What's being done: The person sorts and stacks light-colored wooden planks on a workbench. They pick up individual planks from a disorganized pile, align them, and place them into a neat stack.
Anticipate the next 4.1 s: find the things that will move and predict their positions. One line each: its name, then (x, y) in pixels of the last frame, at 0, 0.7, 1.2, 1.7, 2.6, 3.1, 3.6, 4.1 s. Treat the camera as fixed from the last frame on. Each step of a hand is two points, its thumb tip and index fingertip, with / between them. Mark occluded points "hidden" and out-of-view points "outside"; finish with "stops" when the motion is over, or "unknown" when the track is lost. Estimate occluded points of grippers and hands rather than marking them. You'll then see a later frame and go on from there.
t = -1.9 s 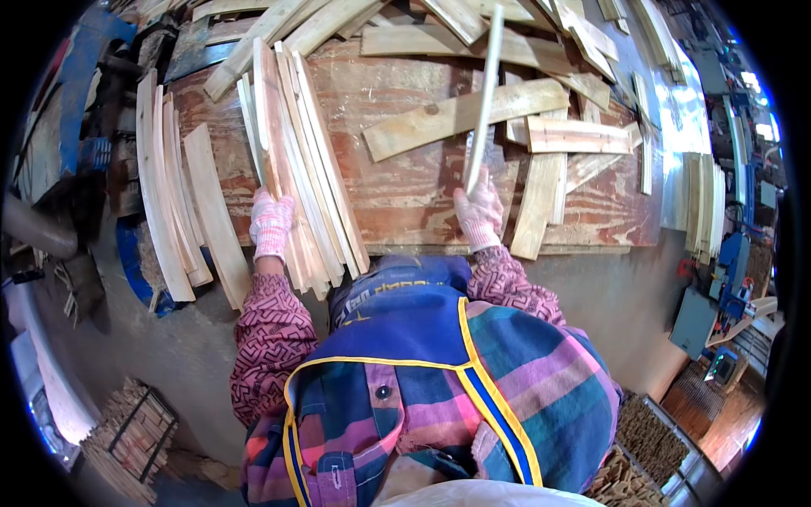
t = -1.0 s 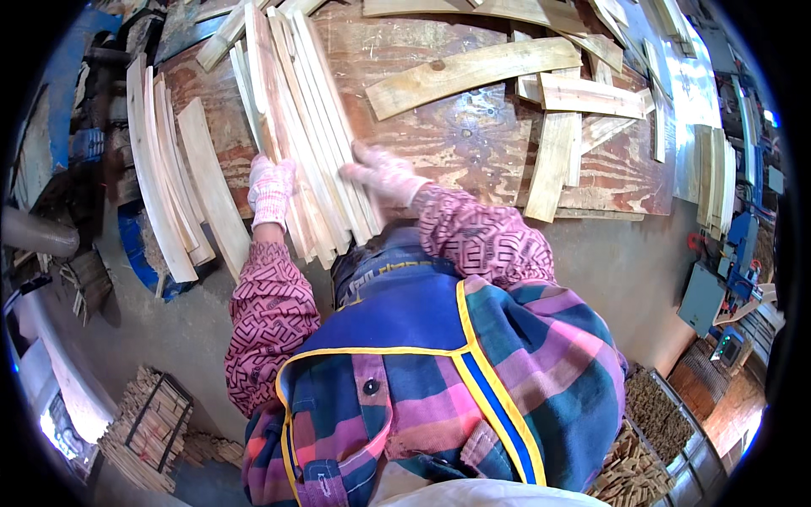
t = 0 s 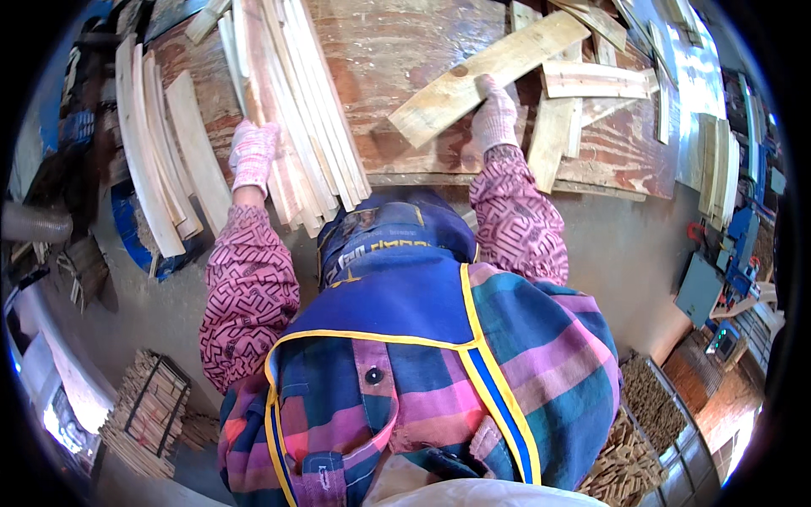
bundle of pale wooden planks: (298, 108) (290, 88) (294, 100) (291, 102) (303, 106) (305, 104) (293, 102) (301, 110)
wide plank with dark knot: (488, 72) (242, 83) (264, 107) (264, 104) (271, 113) (279, 115) (272, 122) (274, 124)
pinkish pale wooden plank: (596, 80) (596, 80) (593, 112) (346, 98) (349, 117) (350, 115) (332, 109) hidden
long yellowish wooden plank: (553, 124) (553, 124) (553, 124) (553, 124) (518, 179) (369, 98) (343, 87) (343, 94)
broad tan wooden plank: outside outside outside outside outside outside outside (438, 101)
left hand: (271, 128)/(259, 131) (253, 126)/(253, 116) (273, 138)/(258, 126) (276, 130)/(258, 120) (278, 128)/(260, 125) (292, 137)/(270, 133) (284, 161)/(270, 150) (282, 158)/(262, 157)
right hand: (493, 78)/(478, 75) (488, 38)/(521, 50) (564, 129)/(562, 112) (371, 195)/(376, 173) (521, 232)/(508, 197) (384, 143)/(384, 125) (510, 11)/outside (477, 118)/(464, 118)

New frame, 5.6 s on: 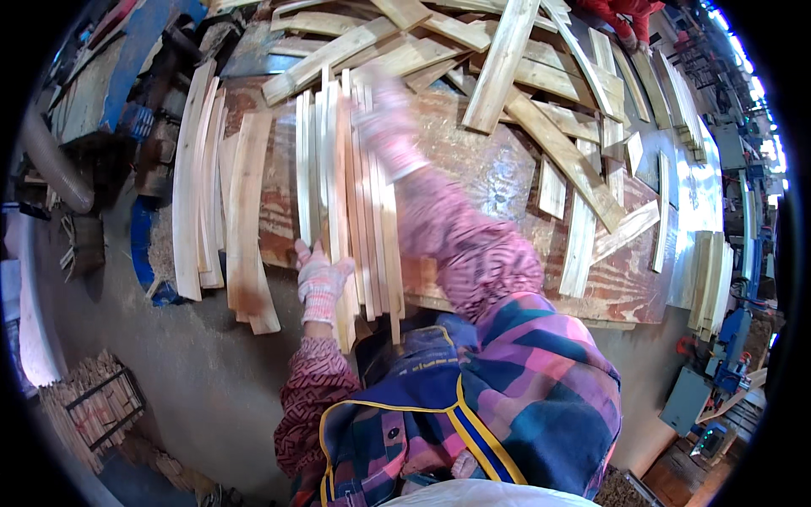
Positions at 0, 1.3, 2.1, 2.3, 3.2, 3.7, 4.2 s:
wide plank with dark knot: (340, 215) (328, 210) (319, 209) (312, 214) (323, 211) (338, 219) (330, 215)
short pale wooden plank: (623, 232) (623, 232) (637, 237) (633, 245) (657, 273) stops
long whitish wooden plank: (582, 222) (582, 222) (582, 222) (582, 222) (590, 295) (458, 230) (546, 224)
left hand: (355, 259)/(322, 236) (336, 257)/(320, 241) (325, 255)/(303, 229) (317, 258)/(296, 230) (328, 251)/(315, 243) (342, 244)/(317, 233) (340, 250)/(325, 240)
right hand: (364, 104)/(382, 84) (562, 185)/(580, 168) (600, 239)/(625, 263) (604, 251)/(626, 266) (588, 319)/(572, 289) (461, 232)/(454, 226) (542, 262)/(543, 261)

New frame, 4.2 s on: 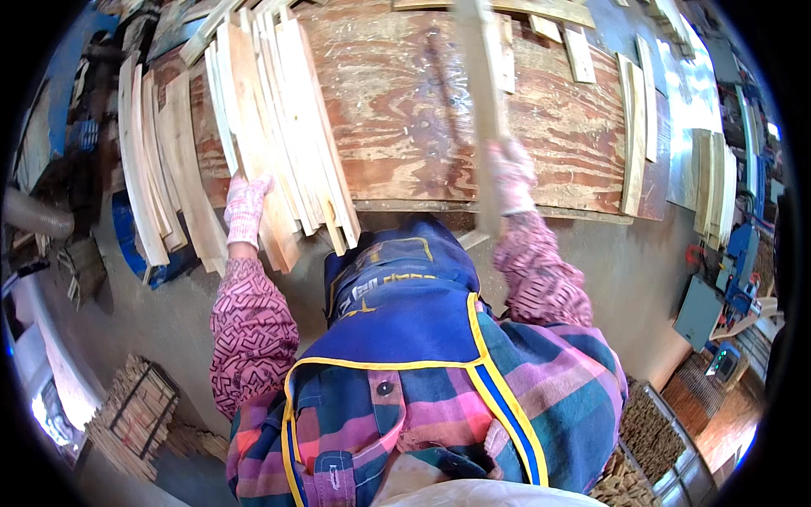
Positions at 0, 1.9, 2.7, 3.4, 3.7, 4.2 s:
wide plank with dark knot: (253, 146) (267, 143) (275, 150) (254, 145) (260, 149) (266, 158)
long whitish wooden plank: (484, 95) (629, 161) stops
pale wooden plank: hidden (347, 95) (336, 116) (337, 136) (330, 132) (334, 142)
long tan wooden plank: hidden hidden (377, 60) (399, 104) (441, 143) (438, 162)
right hand: (494, 140)/(499, 140) (371, 196)/(374, 176) (393, 56)/(390, 54) (455, 151)/(452, 142) (465, 214)/(429, 227) (428, 211)/(429, 184)

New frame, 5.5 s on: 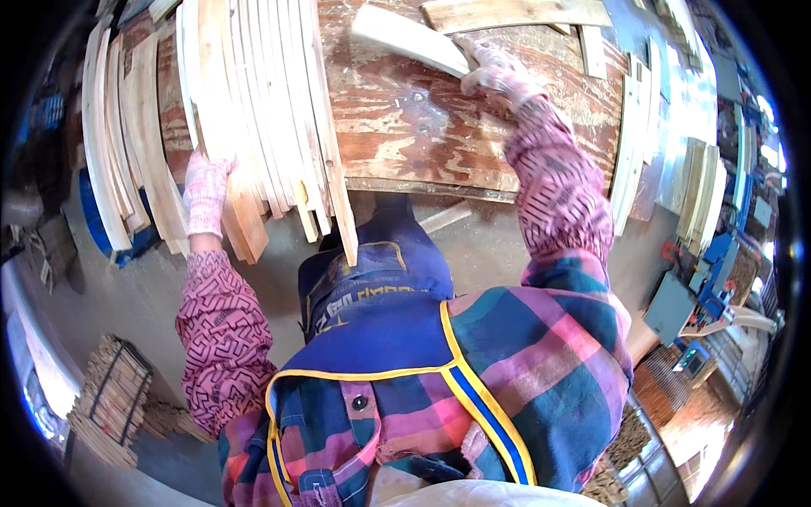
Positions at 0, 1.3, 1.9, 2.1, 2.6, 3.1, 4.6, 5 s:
bundle of pale wooden planks: (260, 114) (257, 51) (251, 97) (260, 94) (265, 109) (272, 115) (342, 111) (435, 87)
wide plank with dark knot: (226, 133) hidden (215, 120) (215, 118) (220, 138) (185, 157) (187, 142) (187, 142)
long tan wooden plank: (328, 127) hidden (324, 106) (331, 109) (328, 117) (346, 134) hidden hidden
smooth white wooden plank: (424, 44) (136, 140) (145, 130) (145, 130) hidden hidden hidden hidden
knotty wooden plank: (517, 13) (517, 13) (540, 9) (548, 59) (344, 110) (322, 119) (404, 68) (460, 113)
left hand: (228, 155)/(218, 147) (261, 145)/(229, 134) (229, 164)/(213, 149) (227, 160)/(209, 147) (235, 145)/(219, 145) (197, 167)/(177, 164) (265, 113)/(266, 99) (161, 1)/outside
right hand: (467, 80)/(462, 53) (118, 119)/(140, 84) (476, 18)/(502, 31) (519, 84)/(509, 65) (366, 159)/(381, 146) (346, 138)/(353, 140) (381, 58)/(419, 52) unknown

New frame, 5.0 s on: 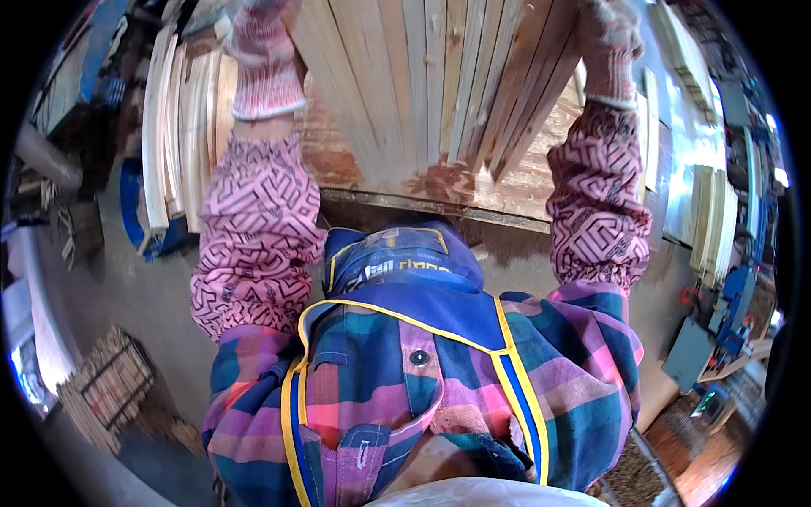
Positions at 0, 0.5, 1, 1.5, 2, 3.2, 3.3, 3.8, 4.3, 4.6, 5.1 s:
bundle of pale wooden planks: (431, 76) (575, 74) (471, 166) (458, 162) (497, 141) (495, 142) (496, 143) (495, 144) (506, 131) stops
knotty wooden plank: (460, 115) (500, 154) (530, 189) (522, 174) (563, 149) (558, 157) (563, 162) (565, 170) (552, 141) (472, 127) (328, 121)
left hand: (285, 10)/outside (458, 66)/(455, 47) (411, 171)/(412, 146) (415, 159)/(401, 160) (469, 159)/(442, 139) (472, 149)/(451, 128) (469, 149)/(448, 129) (468, 155)/(449, 143) (506, 106)/(493, 88) (407, 48)/(421, 60) (275, 85)/(297, 83)
right hand: outside (601, 130)/(600, 115) (500, 245)/(507, 223) (492, 179)/(516, 186) (547, 164)/(560, 155) (544, 188)/(538, 190) (553, 191)/(545, 193) (559, 199)/(554, 200) (555, 230)/(574, 212) (539, 225)/(535, 198) (445, 221)/(467, 157)

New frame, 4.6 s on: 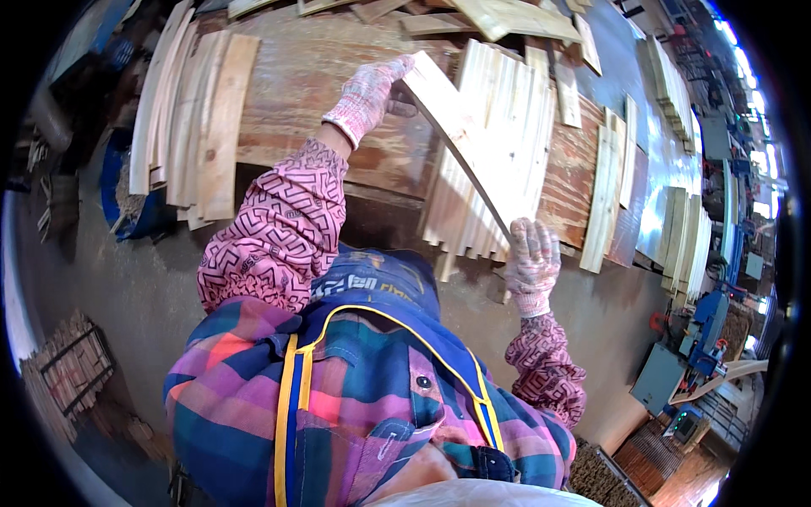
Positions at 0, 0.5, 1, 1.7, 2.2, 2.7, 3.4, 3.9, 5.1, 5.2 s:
bundle of pale wooden planks: (492, 152) (492, 152) (492, 152) (492, 152) (492, 152) (492, 152) (512, 160) (549, 133) stops
knotty wooden plank: (466, 146) (350, 125) (320, 130) (363, 165) (380, 147) (396, 128) (467, 166) hidden hidden hidden
long cream wooden plank: hidden hidden hidden hidden hidden hidden outside outside (313, 75) (313, 84)
light tan wooden plank: hidden hidden hidden hidden hidden hidden hidden hidden (366, 57) (372, 74)
left hand: (407, 55)/(419, 69) (265, 78)/(287, 79) (230, 86)/(274, 87) (288, 111)/(314, 128) (373, 150)/(379, 149) (380, 157)/(386, 145) (472, 193)/(457, 148) (434, 112)/(431, 101) (301, 83)/(303, 86) (308, 108)/(309, 107)
right hand: (520, 249)/(519, 222) (424, 238)/(453, 175) (388, 229)/(408, 169) (380, 200)/(378, 194) (384, 187)/(386, 177) (398, 186)/(410, 168) (553, 199)/(551, 208) (482, 58)/(507, 34) (388, 123)/(420, 90) (390, 132)/(421, 100)

